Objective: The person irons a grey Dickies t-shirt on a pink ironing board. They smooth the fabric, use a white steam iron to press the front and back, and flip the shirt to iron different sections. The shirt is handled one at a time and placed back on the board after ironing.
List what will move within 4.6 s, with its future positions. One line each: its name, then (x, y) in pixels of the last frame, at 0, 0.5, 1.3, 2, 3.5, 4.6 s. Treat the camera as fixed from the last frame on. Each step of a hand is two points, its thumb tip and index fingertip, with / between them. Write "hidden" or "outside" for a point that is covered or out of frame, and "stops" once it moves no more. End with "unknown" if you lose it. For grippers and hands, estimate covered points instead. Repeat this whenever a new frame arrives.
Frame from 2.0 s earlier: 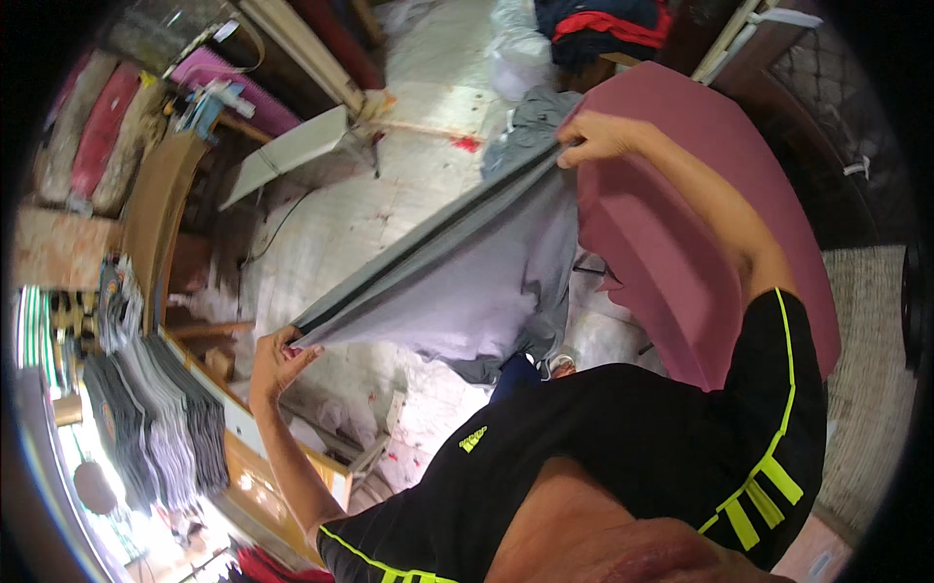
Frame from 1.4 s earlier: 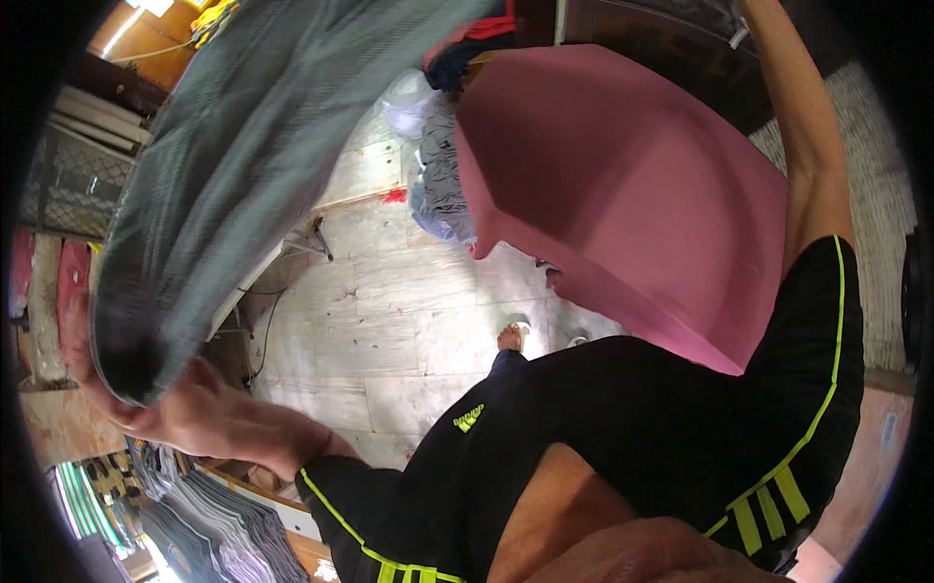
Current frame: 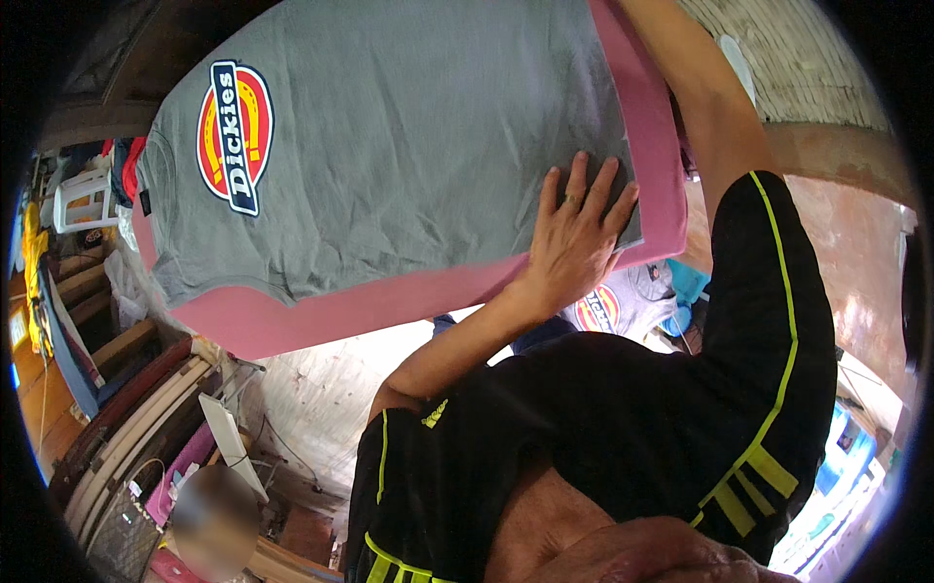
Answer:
grey Dickies t-shirt: (401, 146) (380, 176) (385, 155) (362, 140) (388, 132) (388, 132)
left hand: (620, 242)/(634, 186) (424, 283)/(410, 279) (327, 278)/(313, 286) (174, 253)/(170, 258) (252, 129)/(214, 103) (549, 186)/(538, 134)
right hand: outside (548, 89)/(552, 42) (594, 124)/(605, 81) (322, 214)/(293, 186) (448, 65)/(446, 22) (549, 204)/(564, 146)

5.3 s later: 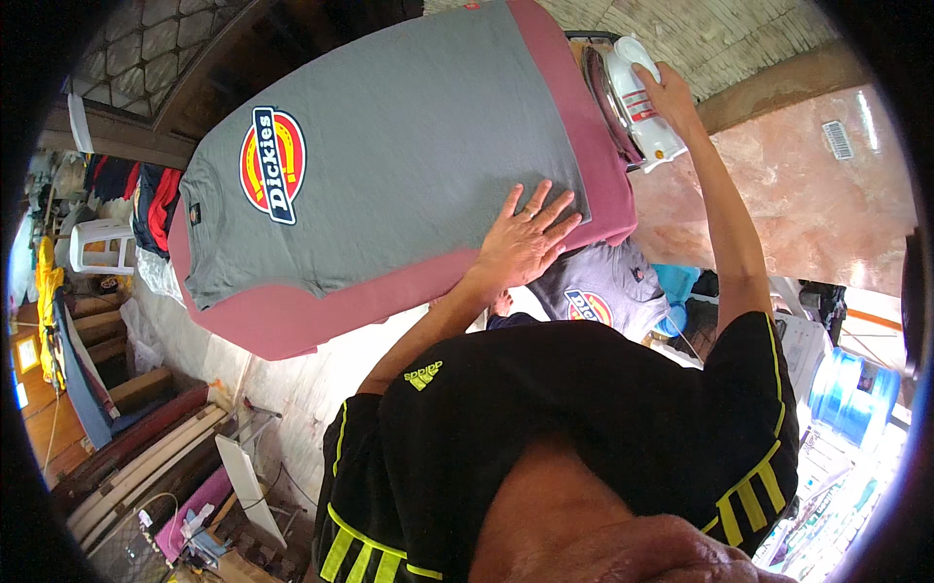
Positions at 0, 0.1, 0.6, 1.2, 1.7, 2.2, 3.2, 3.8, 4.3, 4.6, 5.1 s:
white steam iron: (638, 102) (636, 102) (501, 49) (531, 110) (475, 68) (519, 130) (453, 221) (426, 181) (362, 73) (428, 112) (457, 75)
left hand: (562, 246)/(577, 213) (559, 253)/(575, 216) (562, 266)/(581, 230) (564, 261)/(580, 226) (561, 261)/(579, 226) (470, 231)/(456, 205) (360, 255)/(326, 241) (363, 258)/(328, 246) (370, 262)/(334, 248) (416, 210)/(364, 185) (412, 208)/(369, 186)
right hand: (633, 65)/(647, 72) (630, 64)/(644, 67) (482, 25)/(500, 12) (528, 95)/(536, 83) (438, 32)/(458, 39) (501, 107)/(514, 93) (440, 225)/(448, 197) (418, 179)/(434, 149) (334, 53)/(354, 39) (425, 105)/(432, 84) (437, 54)/(450, 39)

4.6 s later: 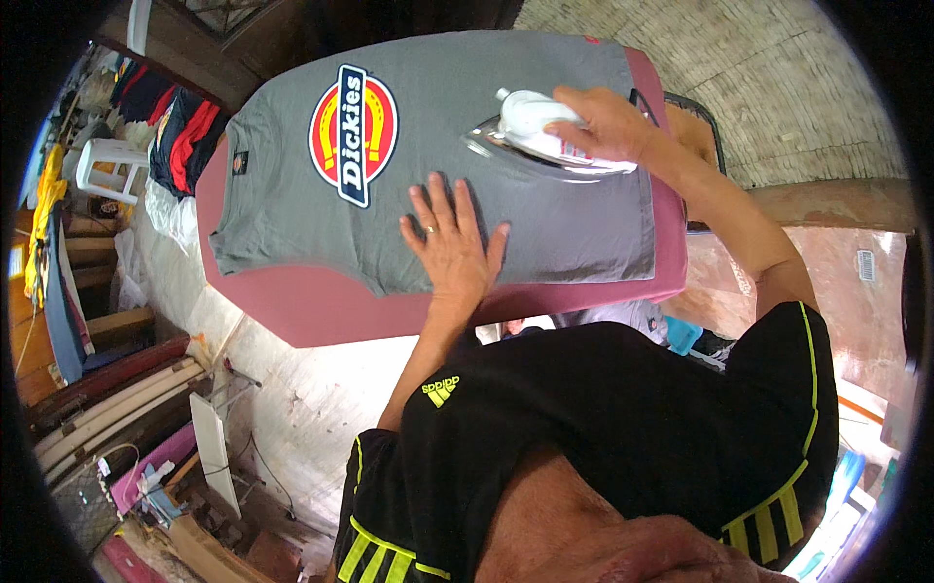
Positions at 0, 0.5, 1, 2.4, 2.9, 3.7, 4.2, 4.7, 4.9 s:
white steam iron: (552, 137) (585, 109) (626, 157) (527, 77) (511, 152) (437, 276) (426, 279) (545, 261) (585, 204)
left hand: (501, 226)/(457, 184) (497, 222)/(458, 185) (469, 183)/(452, 159) (174, 263)/(166, 261) (335, 349)/(334, 347) (375, 280)/(364, 282) (374, 283)/(368, 283) (456, 249)/(426, 211) (491, 261)/(457, 214)
right hand: (549, 127)/(556, 107) (574, 81)/(583, 69) (626, 146)/(641, 127) (506, 46)/(519, 36) (489, 129)/(509, 111) (409, 269)/(435, 240) (397, 272)/(422, 245) (546, 247)/(558, 226) (594, 164)/(613, 165)

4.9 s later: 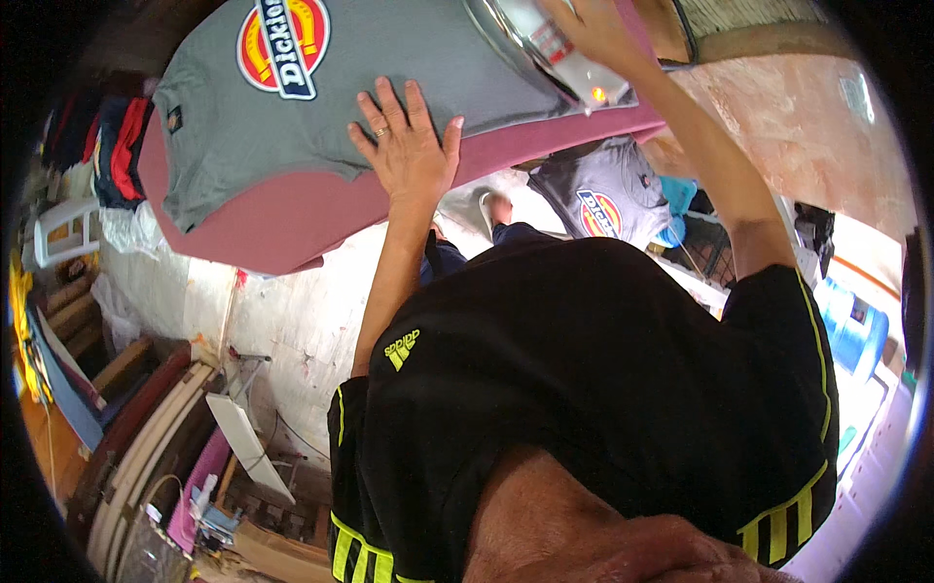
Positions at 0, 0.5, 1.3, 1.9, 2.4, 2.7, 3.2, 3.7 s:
grey Dickies t-shirt: (394, 58) (394, 58) (394, 58) (394, 58) (394, 58) (394, 58) (388, 14) (399, 38)
white steam iron: (543, 44) (617, 78) outside (586, 79) (581, 75) (589, 72) (417, 110) (308, 160)
left hand: (459, 120)/(410, 83) (455, 124)/(413, 82) (443, 127)/(403, 88) (420, 113)/(380, 84) (404, 115)/(364, 93) (406, 116)/(368, 95) (220, 199)/(191, 210) (180, 190)/(182, 196)
right hand: (541, 2)/(561, 4) (630, 58)/(630, 37) outside (594, 86)/(591, 62) (596, 84)/(581, 52) (601, 71)/(594, 48) (399, 94)/(414, 75) (288, 148)/(311, 129)

